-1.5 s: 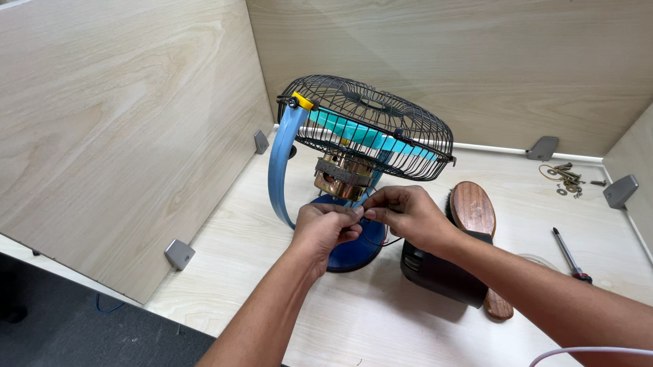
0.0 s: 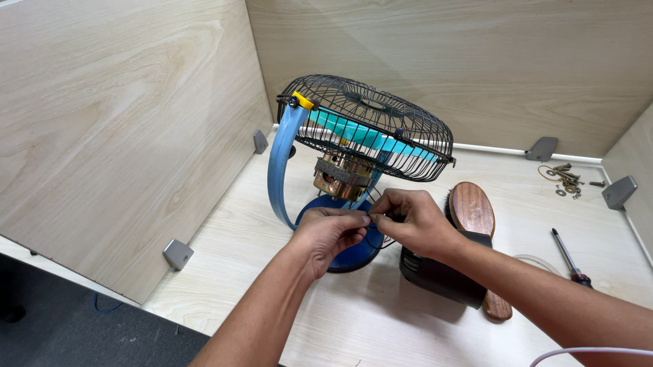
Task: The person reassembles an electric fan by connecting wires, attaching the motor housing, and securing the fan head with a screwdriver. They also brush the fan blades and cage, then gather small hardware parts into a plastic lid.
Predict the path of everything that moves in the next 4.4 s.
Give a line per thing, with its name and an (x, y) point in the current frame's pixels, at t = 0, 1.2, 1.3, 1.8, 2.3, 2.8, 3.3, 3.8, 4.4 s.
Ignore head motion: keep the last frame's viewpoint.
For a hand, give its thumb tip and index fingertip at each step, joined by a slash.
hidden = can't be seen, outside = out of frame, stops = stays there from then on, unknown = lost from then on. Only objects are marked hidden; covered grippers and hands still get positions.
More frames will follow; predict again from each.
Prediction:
thin red and black motor wires: (369, 216) (369, 210) (368, 212) (368, 214) (368, 214) (373, 210) (375, 207) stops
left hand: (367, 217)/(367, 218) (365, 218)/(358, 228) (364, 221)/(354, 233) (360, 221)/(353, 220) (372, 221)/(367, 231) (373, 216)/(375, 220) (370, 217)/(372, 211) (371, 213)/(371, 221) (369, 208)/(371, 225)
right hand: (375, 220)/(371, 219) (375, 215)/(374, 212) (372, 215)/(373, 213) (371, 216)/(371, 217) (370, 216)/(372, 221) (375, 207)/(375, 212) (376, 201)/(375, 213) (374, 200)/(374, 210) (379, 198)/(380, 205)

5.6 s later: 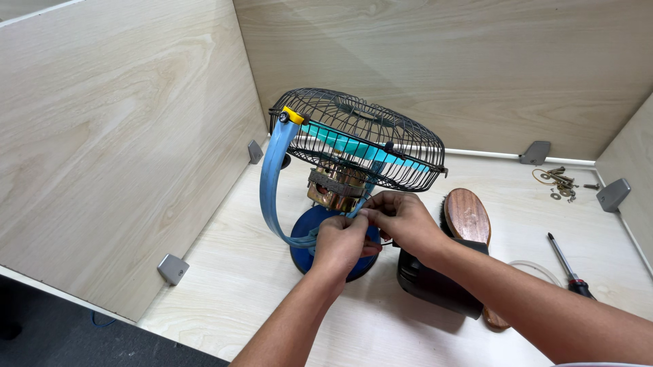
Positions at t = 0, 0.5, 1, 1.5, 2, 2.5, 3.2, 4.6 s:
small black capacitor: hidden hidden hidden hidden (404, 237) (398, 239) (393, 237) (387, 249)
thin red and black motor wires: (363, 211) (368, 210) (367, 211) (375, 220) (365, 219) (362, 217) (366, 219) (360, 224)
left hand: (363, 213)/(373, 231) (367, 211)/(372, 232) (365, 216)/(365, 233) (379, 231)/(380, 246) (358, 229)/(358, 243) (354, 219)/(359, 238) (360, 228)/(371, 242) (346, 238)/(358, 247)
right hand: (363, 212)/(363, 216) (367, 213)/(369, 220) (364, 202)/(368, 215) (370, 201)/(376, 211) (375, 199)/(369, 210) (364, 207)/(366, 216) (370, 201)/(370, 209) (369, 215)/(363, 221)

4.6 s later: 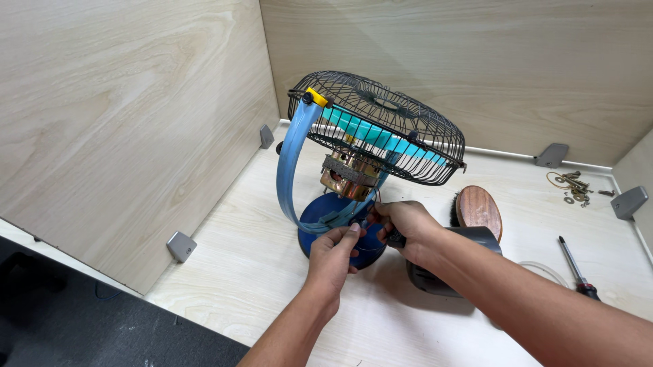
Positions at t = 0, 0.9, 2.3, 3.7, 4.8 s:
small black capacitor: (396, 240) (380, 285) (363, 234) (368, 241) (362, 240)
left hand: (356, 226)/(367, 236) (350, 219)/(366, 233) (370, 228)/(376, 226) (377, 241)/(376, 229) (361, 216)/(370, 219)
right hand: (379, 206)/(372, 211) (384, 205)/(377, 203) (382, 224)/(376, 219) (382, 223)/(386, 225) (379, 211)/(383, 215)

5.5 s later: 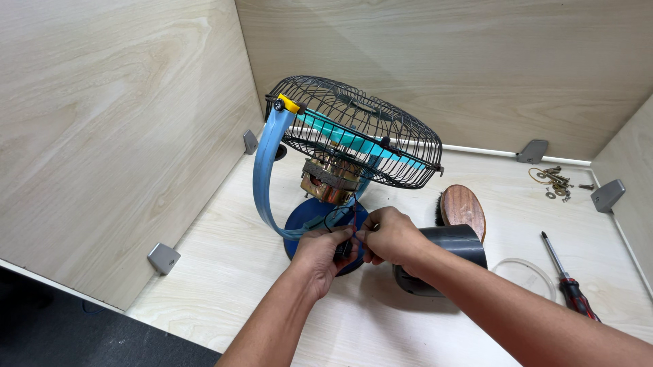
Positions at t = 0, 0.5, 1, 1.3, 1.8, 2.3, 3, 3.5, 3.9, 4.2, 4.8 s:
small black capacitor: (343, 250) (350, 248) (352, 246) (354, 243) (353, 245) (361, 237) (361, 241) (364, 247) (366, 252) (368, 256) (361, 258)
thin red and black motor wires: (354, 222) (357, 217) (354, 213) (355, 209) (351, 212) (352, 212) (350, 212) (352, 209) (355, 210) (359, 214) (361, 220)
left hand: (351, 227)/(356, 229) (355, 222)/(358, 220) (352, 224)/(358, 222) (356, 220)/(357, 230) (352, 220)/(356, 229) (354, 222)/(345, 237) (347, 230)/(349, 232) (349, 223)/(352, 235) (360, 223)/(359, 238) (361, 234)/(361, 244) (357, 244)/(355, 251)
right hand: (357, 232)/(362, 242) (368, 228)/(367, 225) (358, 218)/(356, 226) (361, 214)/(357, 224) (360, 214)/(356, 226) (359, 212)/(356, 223) (355, 215)/(354, 227) (351, 211)/(350, 223) (355, 206)/(356, 217) (360, 212)/(361, 222) (410, 269)/(407, 219)

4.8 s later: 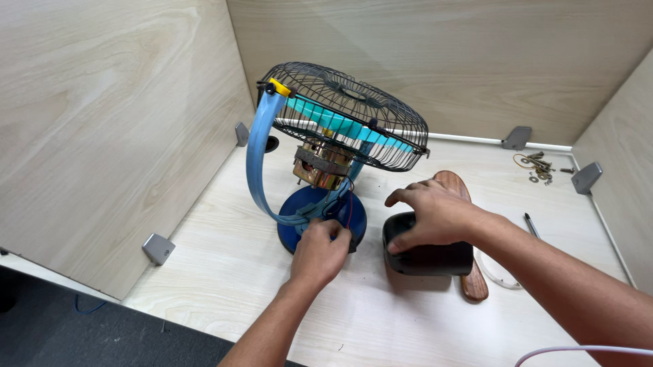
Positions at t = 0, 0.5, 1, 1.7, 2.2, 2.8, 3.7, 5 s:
black plastic motor housing: (428, 246) (422, 236) (411, 237) (405, 232) (371, 252) (350, 234) (316, 196) (337, 218)
thin red and black motor wires: (349, 207) (351, 213) (355, 210) (353, 210) hidden hidden hidden (354, 179)
left hand: (346, 229)/(344, 237) (349, 234)/(347, 242) (349, 222)/(356, 233) (356, 236)/(352, 224) (336, 216)/(350, 224) (302, 215)/(305, 208) (284, 216)/(281, 192) (278, 201)/(307, 164)
right hand: (397, 252)/(393, 204) (406, 259)/(419, 191) (404, 224)/(448, 189) (422, 225)/(422, 227) (396, 256)/(396, 250) (378, 245)/(365, 241) (327, 219)/(330, 211) (338, 244)/(361, 222)

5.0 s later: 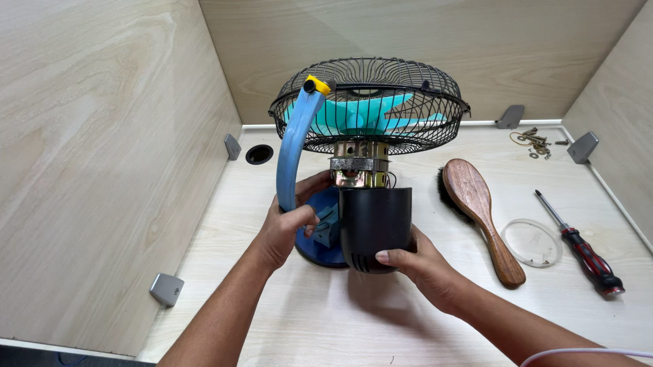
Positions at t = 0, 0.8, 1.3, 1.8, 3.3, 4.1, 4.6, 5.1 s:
black plastic motor housing: (375, 228) (374, 239) (362, 211) (360, 195) (353, 191) (352, 177) (353, 182) (352, 190)
left hand: (313, 221)/(329, 174) (313, 222)/(331, 176) (317, 227)/(326, 176) (323, 229)/(317, 163) (341, 239)/(326, 209) (344, 216)/(336, 217) (348, 220)/(335, 210) (354, 239)/(330, 222)
right hand: (380, 255)/(387, 226) (368, 276)/(399, 230) (357, 241)/(389, 209) (362, 219)/(382, 198) (344, 223)/(363, 192) (354, 207)/(367, 184) (356, 213)/(366, 189) (362, 232)/(373, 202)

